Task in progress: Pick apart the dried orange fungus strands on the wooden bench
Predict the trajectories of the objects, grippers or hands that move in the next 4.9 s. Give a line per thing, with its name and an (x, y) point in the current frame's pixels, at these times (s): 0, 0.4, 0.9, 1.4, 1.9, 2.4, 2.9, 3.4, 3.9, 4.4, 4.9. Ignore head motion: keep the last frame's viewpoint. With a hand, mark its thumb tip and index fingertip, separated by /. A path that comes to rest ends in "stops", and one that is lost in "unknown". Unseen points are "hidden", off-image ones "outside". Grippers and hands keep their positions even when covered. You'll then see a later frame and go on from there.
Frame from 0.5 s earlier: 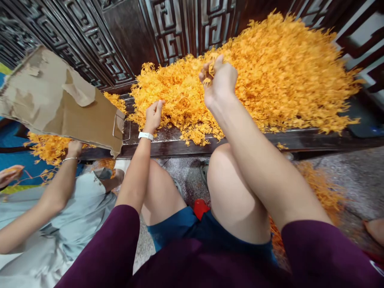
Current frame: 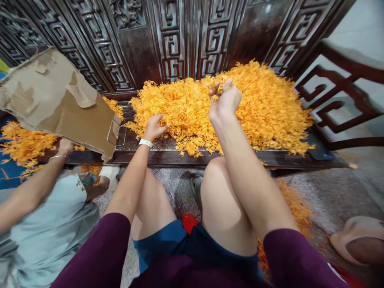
orange branched sprig: (217, 90) (254, 51) outside (286, 22) outside (303, 38) (222, 57) (261, 78) (247, 68) (255, 69) (183, 59)
left hand: (170, 125)/(166, 116) (162, 126)/(162, 120) (171, 123)/(170, 118) (192, 119)/(190, 119) (181, 123)/(175, 113) (249, 115)/(249, 116) (274, 24)/(259, 55) (265, 90)/(261, 87) (269, 60)/(263, 70) (269, 52)/(264, 58) (200, 46)/(208, 46)
right hand: (227, 63)/(221, 83) (290, 21)/(261, 50) outside outside outside outside/(334, 19) (298, 81)/(289, 84) (287, 74)/(266, 87) (270, 60)/(261, 77) (321, 41)/(292, 71) (292, 78)/(267, 77)

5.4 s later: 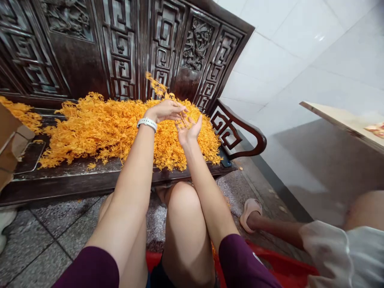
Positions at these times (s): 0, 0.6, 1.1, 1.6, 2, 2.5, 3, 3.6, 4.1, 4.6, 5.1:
orange branched sprig: (166, 94) (169, 108) (157, 97) (135, 91) (127, 69) (176, 87) (170, 93) (147, 84) (161, 102) (148, 89) (149, 96)
left hand: (186, 107)/(186, 109) (186, 108)/(184, 110) (171, 86)/(172, 100) (140, 70)/(149, 89) (157, 59)/(160, 79) (197, 110)/(195, 108) (187, 110)/(182, 109) (163, 90)/(161, 94) (185, 107)/(176, 113) (161, 91)/(160, 97) (175, 111)/(168, 113)
right hand: (201, 114)/(190, 115) (186, 119)/(178, 124) (164, 115)/(171, 128) (151, 145)/(164, 154) (166, 133)/(170, 141) (193, 103)/(189, 106) (188, 114)/(188, 116) (158, 142)/(162, 141) (181, 118)/(179, 123) (150, 145)/(150, 150) (187, 134)/(174, 132)

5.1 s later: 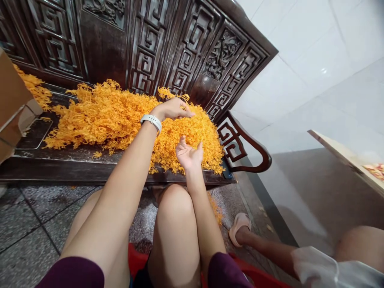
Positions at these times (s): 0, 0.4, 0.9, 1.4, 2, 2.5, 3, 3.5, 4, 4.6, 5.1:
orange branched sprig: (174, 97) (178, 107) (177, 107) (175, 104) (186, 112) (188, 112) (163, 83) (180, 100) (211, 100) (148, 40) (125, 76)
left hand: (197, 117)/(188, 117) (192, 125)/(187, 123) (190, 128)/(187, 126) (193, 103)/(190, 116) (202, 123)/(201, 126) (199, 116)/(198, 118) (173, 90)/(173, 91) (181, 118)/(178, 118) (213, 103)/(205, 112) (164, 62)/(167, 71) (151, 100)/(157, 93)
right hand: (201, 141)/(190, 137) (187, 135)/(191, 136) (197, 131)/(194, 135) (216, 136)/(206, 147) (189, 132)/(193, 134) (190, 133)/(190, 138) (179, 145)/(173, 148) (205, 119)/(205, 122) (210, 102)/(209, 109) (161, 166)/(165, 170) (172, 118)/(172, 112)

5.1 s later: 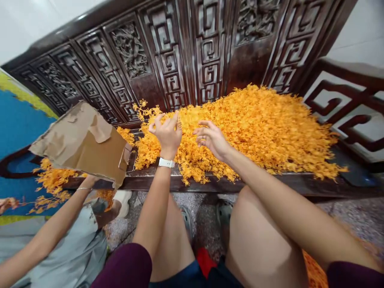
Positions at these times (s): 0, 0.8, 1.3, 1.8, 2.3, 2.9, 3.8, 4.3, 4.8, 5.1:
orange branched sprig: (153, 116) (165, 116) (165, 119) (164, 120) (165, 120) (169, 125) (174, 127) (168, 125) (178, 127) (172, 126)
left hand: (177, 122)/(180, 113) (173, 121)/(176, 125) (173, 122)/(176, 122) (172, 125)/(178, 125) (170, 124)/(175, 123) (172, 126)/(178, 125) (179, 127)/(182, 127) (171, 126)/(176, 125) (184, 129)/(189, 131) (178, 126)/(182, 128)
right hand: (197, 132)/(198, 124) (183, 215)/(189, 213) (183, 135)/(188, 138) (176, 212)/(186, 211) (178, 140)/(183, 140) (172, 151)/(179, 153) (190, 131)/(194, 135) (175, 188)/(182, 188) (187, 140)/(199, 149) (190, 216)/(204, 204)

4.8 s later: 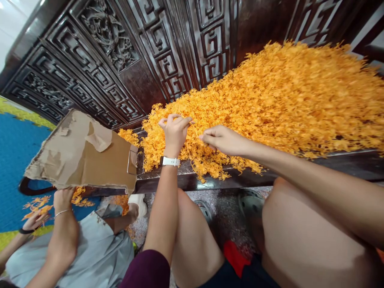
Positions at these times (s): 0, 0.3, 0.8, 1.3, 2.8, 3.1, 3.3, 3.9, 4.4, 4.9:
orange branched sprig: (182, 121) (175, 120) (159, 120) (167, 122) hidden hidden hidden hidden hidden hidden
orange branched sprig: hidden hidden hidden hidden (197, 117) (195, 130) (185, 117) (204, 113) (225, 122) (218, 132)
left hand: (189, 122)/(196, 122) (182, 119)/(187, 120) (151, 111)/(162, 106) (155, 112)/(164, 112) (201, 117)/(203, 124) (173, 110)/(193, 113) (178, 110)/(195, 115) (204, 109)/(197, 112) (238, 131)/(237, 130) (235, 127)/(228, 123)
right hand: (195, 135)/(212, 144) (218, 242)/(233, 221) (213, 110)/(228, 115) (247, 84)/(218, 109) (211, 123)/(204, 116) (210, 127)/(200, 118) (208, 130)/(200, 116) (247, 76)/(217, 97) (253, 77)/(231, 93) (244, 81)/(239, 108)

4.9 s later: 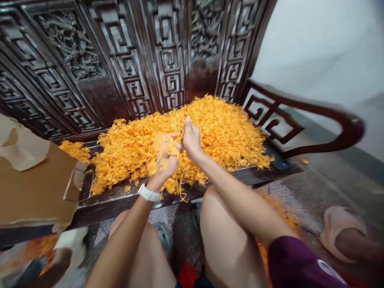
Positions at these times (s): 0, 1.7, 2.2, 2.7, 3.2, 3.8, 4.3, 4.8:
orange branched sprig: (172, 148) (202, 148) (180, 150) (159, 153) (170, 159) (178, 155) (179, 152) (183, 155)
left hand: (184, 145)/(179, 141) (214, 151)/(198, 153) (184, 145)/(180, 148) (164, 152)/(156, 152) (182, 153)/(173, 157) (187, 155)/(182, 152) (185, 155)/(181, 148) (188, 160)/(183, 154)
right hand: (188, 114)/(187, 131) (225, 109)/(217, 131) (187, 127)/(184, 140) unknown

